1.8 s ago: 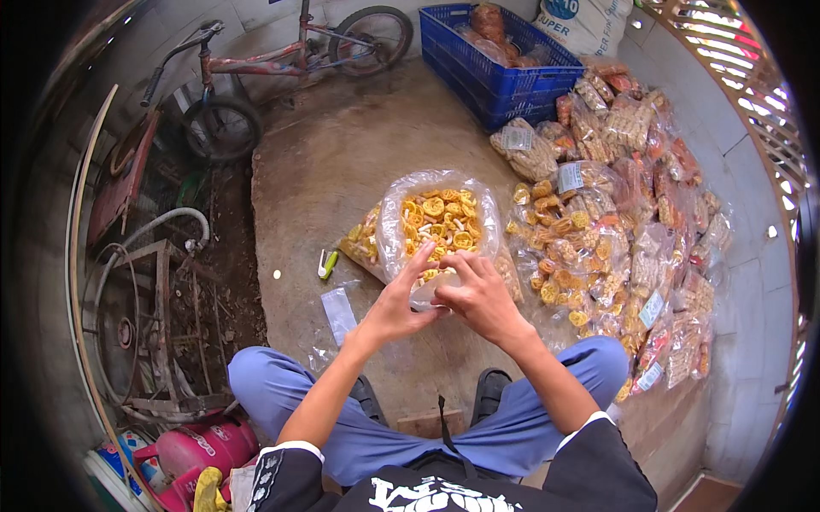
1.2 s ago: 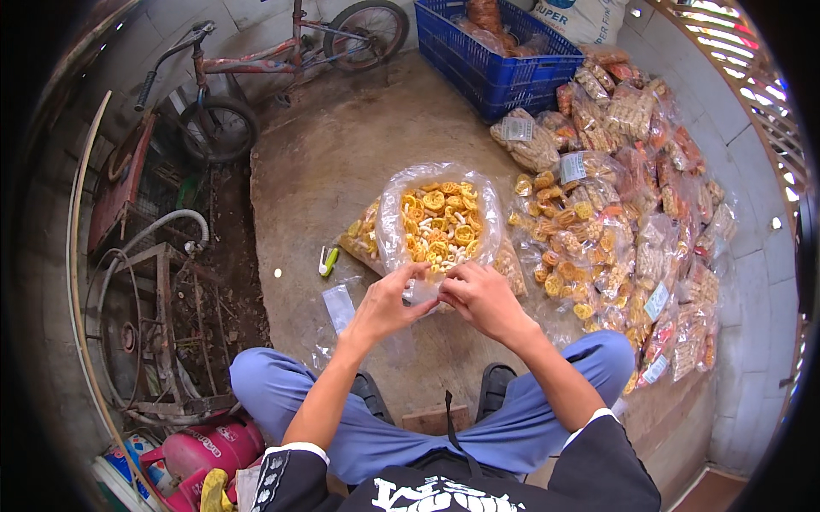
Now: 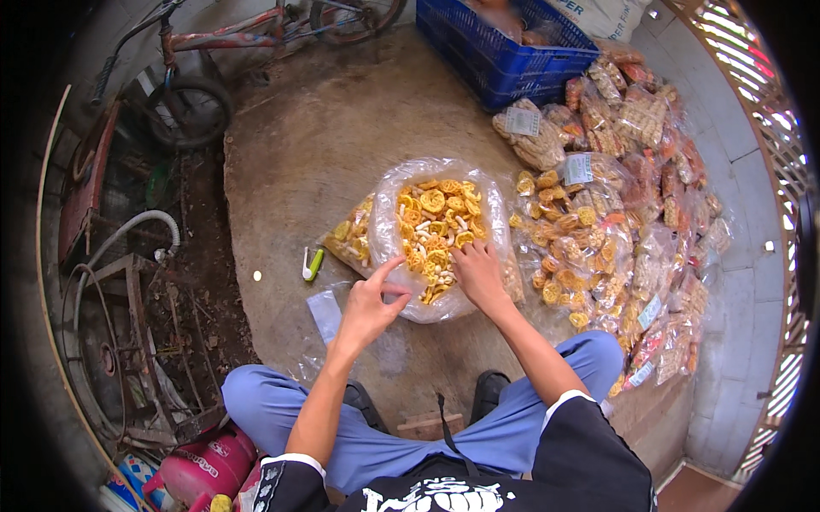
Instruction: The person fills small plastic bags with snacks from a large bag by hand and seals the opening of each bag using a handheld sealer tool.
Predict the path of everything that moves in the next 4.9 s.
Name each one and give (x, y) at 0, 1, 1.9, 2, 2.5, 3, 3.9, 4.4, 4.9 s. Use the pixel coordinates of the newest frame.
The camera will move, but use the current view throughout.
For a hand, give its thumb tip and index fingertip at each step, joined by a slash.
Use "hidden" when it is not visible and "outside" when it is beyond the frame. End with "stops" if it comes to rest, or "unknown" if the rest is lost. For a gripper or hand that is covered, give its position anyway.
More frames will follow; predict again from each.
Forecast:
small clear plastic bag: (402, 287) (392, 264) (414, 271) (415, 271) (423, 272) (425, 280) (425, 285) (430, 286) (420, 270)
yellow wheel cracker: hidden hidden (446, 254) (442, 254) (439, 254) (432, 264) (433, 288) (433, 302) (419, 297)
left hand: (407, 303)/(401, 262) (399, 283)/(396, 243) (416, 291)/(414, 246) (416, 293)/(414, 247) (416, 291)/(419, 246) (418, 283)/(417, 256) (426, 278)/(427, 265) (436, 290)/(434, 274) (422, 282)/(415, 268)
right hand: (458, 273)/(456, 262) (438, 257)/(438, 244) (464, 272)/(465, 245) (461, 271)/(462, 245) (455, 272)/(454, 245) (451, 277)/(449, 259) (439, 284)/(439, 269) (451, 273)/(451, 267) (430, 281)/(435, 264)

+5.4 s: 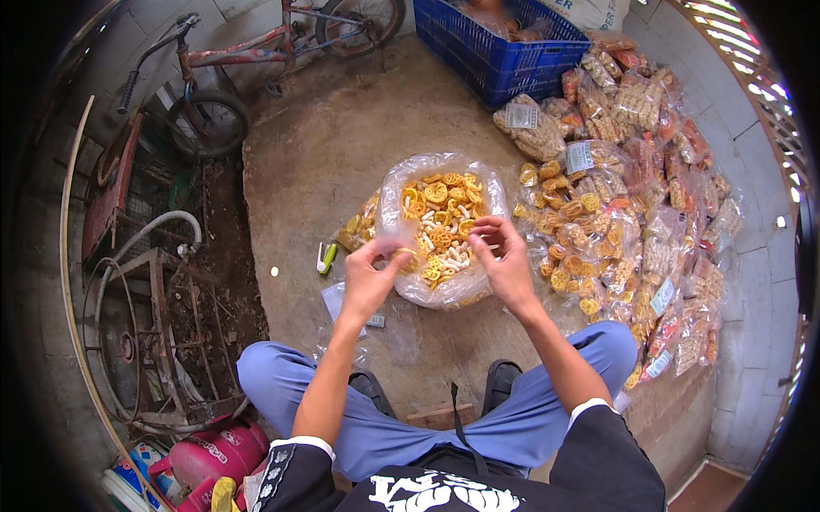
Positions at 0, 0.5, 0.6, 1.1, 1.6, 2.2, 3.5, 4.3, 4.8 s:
small clear plastic bag: (401, 252) (399, 252) (402, 256) (404, 257) (422, 259) (443, 264) (449, 283) (451, 289) (442, 286)
yellow wheel cracker: (406, 261) (404, 262) (408, 267) (407, 271) (421, 279) (426, 283) (436, 295) (450, 303) (439, 299)
orange wheel cracker: hidden hidden hidden hidden (469, 236) (473, 228) (462, 249) (457, 255) (452, 255)
left hand: (409, 260)/(404, 254) (413, 261)/(403, 254) (415, 264)/(404, 257) (417, 269)/(404, 254) (432, 279)/(417, 256) (441, 286)/(428, 249) (451, 298)/(447, 266) (452, 285)/(448, 258) (446, 268)/(444, 252)
right hand: (470, 244)/(472, 235) (461, 259)/(462, 250) (459, 262)/(460, 250) (454, 262)/(450, 241) (464, 256)/(467, 242) (491, 250)/(487, 219) (480, 259)/(477, 243) (474, 263)/(471, 250) (462, 270)/(460, 252)

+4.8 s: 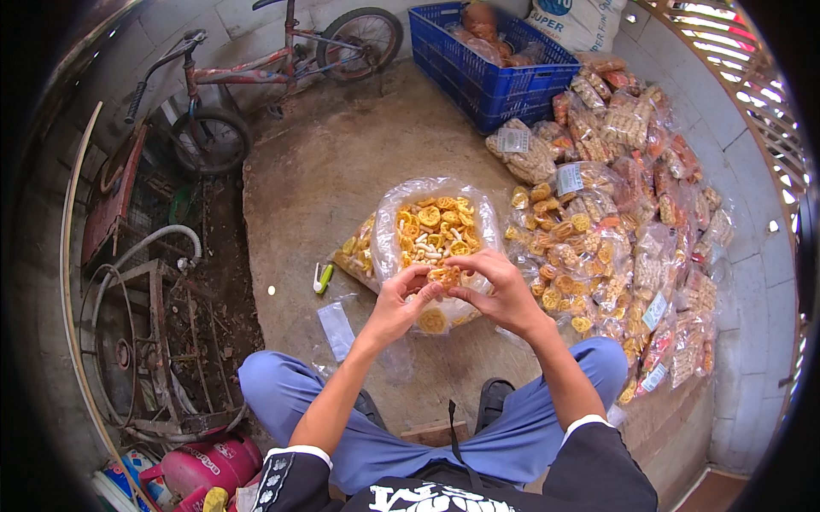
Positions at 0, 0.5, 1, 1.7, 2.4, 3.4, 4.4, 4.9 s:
small clear plastic bag: (434, 307) (425, 304) (422, 297) (433, 298) (439, 282) (422, 275) (426, 295) (425, 293)
yellow wheel cracker: (432, 320) (419, 320) (418, 311) (433, 316) (435, 302) (421, 292) (429, 309) (426, 308)
orange wheel cracker: (445, 276) (435, 297) (428, 288) (435, 289) (442, 274) (423, 274) (423, 288) (423, 285)
left hand: (439, 290)/(437, 274) (432, 280)/(437, 274) (422, 271)/(425, 263) (426, 270)/(427, 261) (446, 296)/(447, 277) (406, 263)/(420, 262) (418, 268)/(425, 268) (420, 263)/(427, 260)
right hand: (454, 292)/(452, 274) (453, 292)/(451, 280) (439, 294)/(440, 290) (443, 278)/(443, 275) (453, 265)/(451, 265) (434, 283)/(437, 265) (435, 274)/(431, 270) (442, 269)/(435, 265)

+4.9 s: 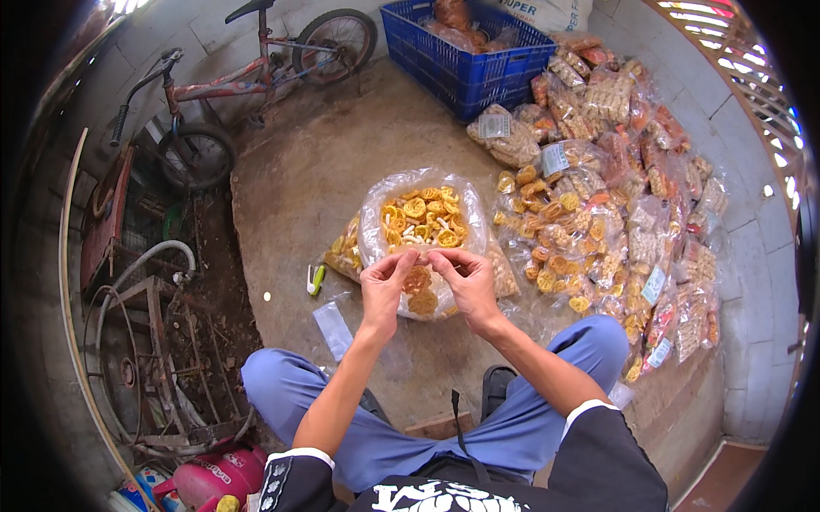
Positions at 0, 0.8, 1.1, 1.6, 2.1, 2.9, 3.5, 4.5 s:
yellow wheel cracker: (422, 302) (432, 305) (426, 305) (423, 305) (426, 293) (435, 306) (436, 314) (433, 308)
left hand: (411, 257)/(419, 254) (407, 254)/(420, 257) (404, 251)/(418, 258) (407, 253)/(419, 257) (416, 256)/(424, 250) (425, 262)/(426, 256) (430, 269)/(430, 258) (426, 268)/(422, 263)
right hand: (434, 261)/(427, 258) (431, 270)/(428, 257) (431, 284)/(423, 268) (433, 283)/(424, 266) (436, 264)/(434, 256) (437, 264)/(433, 261) (436, 261)/(433, 261) (434, 258)/(432, 258)

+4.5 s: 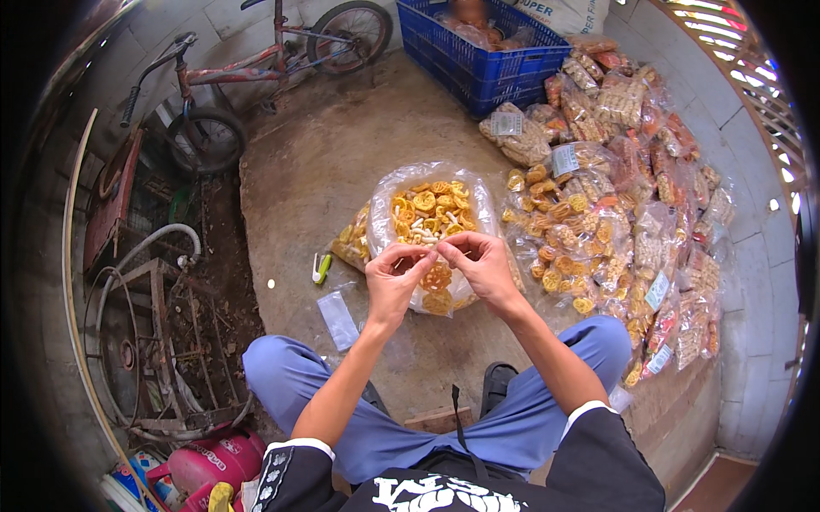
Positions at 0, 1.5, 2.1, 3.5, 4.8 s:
small clear plastic bag: (437, 284) (445, 278) (446, 278) (440, 274) (405, 294)
yellow wheel cracker: (437, 301) (452, 285) (451, 290) (443, 286) (410, 308)
orange wheel cracker: (436, 275) (441, 271) (443, 271) (436, 269) (399, 280)
left hand: (433, 261)/(429, 256) (437, 261)/(436, 250) (434, 261)/(438, 252) (431, 260)/(433, 251) (401, 269)/(408, 274)

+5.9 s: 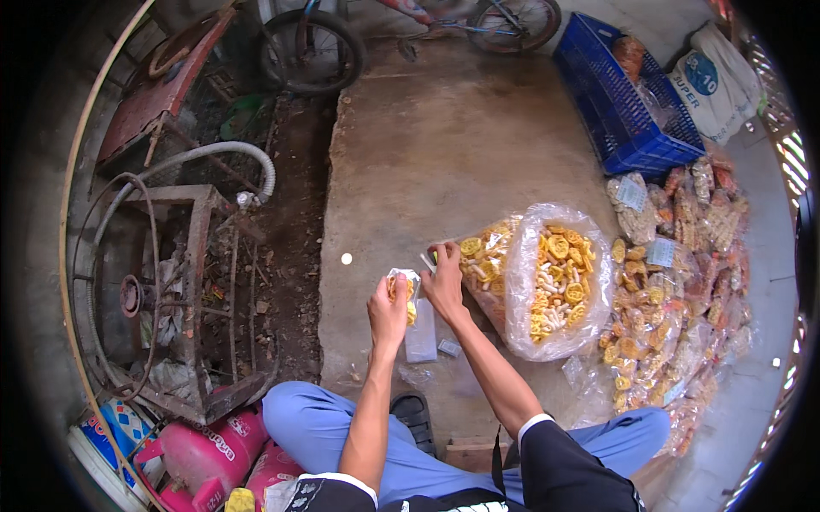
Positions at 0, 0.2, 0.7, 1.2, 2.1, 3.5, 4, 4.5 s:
small clear plastic bag: (405, 297) (423, 279) (474, 277) (492, 285) (503, 303) (528, 320) stops
yellow wheel cracker: (409, 314) (427, 297) (469, 297) (478, 302) (492, 317) hidden hidden hidden
orange wheel cracker: (401, 287) (418, 270) (474, 263) (498, 269) (514, 287) hidden hidden hidden
green and white stapler: (432, 259) (458, 267) (579, 282) (588, 282) (566, 308) (568, 344) stops
left hand: (402, 277)/(399, 289) (420, 259)/(417, 270) (488, 259)/(477, 265) (516, 267)/(503, 270) (527, 287)/(513, 290) (527, 327)/(524, 320) stops
right hand: (426, 274)/(432, 255) (450, 277)/(453, 267) (553, 290)/(562, 303) (580, 277)/(564, 261) (553, 307)/(544, 287) (535, 356)/(547, 326) stops

